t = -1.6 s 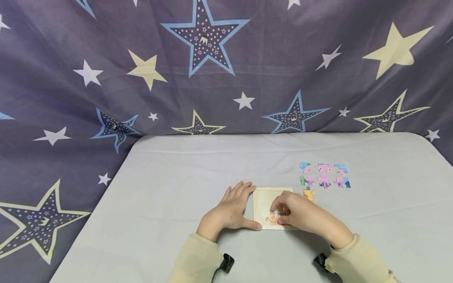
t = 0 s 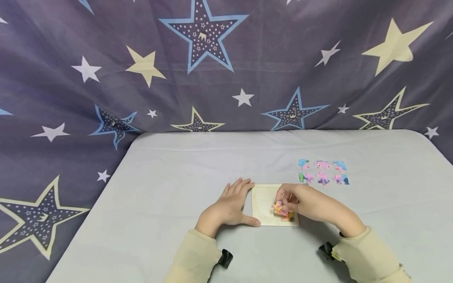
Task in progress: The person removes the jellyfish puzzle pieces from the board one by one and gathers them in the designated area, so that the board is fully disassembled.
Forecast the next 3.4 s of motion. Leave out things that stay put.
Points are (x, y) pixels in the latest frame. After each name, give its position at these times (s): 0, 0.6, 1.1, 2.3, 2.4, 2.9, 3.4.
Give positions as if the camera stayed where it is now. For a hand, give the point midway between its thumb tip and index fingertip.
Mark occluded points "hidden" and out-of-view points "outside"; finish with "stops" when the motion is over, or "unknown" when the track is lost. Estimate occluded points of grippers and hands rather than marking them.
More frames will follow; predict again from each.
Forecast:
pink and orange puzzle piece: (280, 208) (306, 195) (323, 191) (325, 192) (325, 192) (325, 192) hidden
blue, pink and yellow corner puzzle piece: (288, 217) (288, 217) (288, 217) (286, 214) (286, 215) (285, 214) (309, 206)
right hand: (275, 205) (302, 192) (317, 188) (280, 213) (279, 214) (278, 215) (301, 204)

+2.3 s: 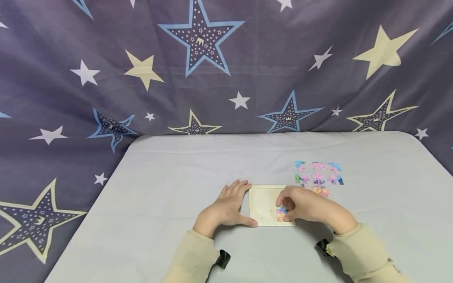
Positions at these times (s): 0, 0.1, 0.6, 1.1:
blue, pink and yellow corner puzzle piece: (282, 214) (282, 214) (282, 214) (305, 206)
right hand: (276, 213) (276, 214) (275, 215) (297, 203)

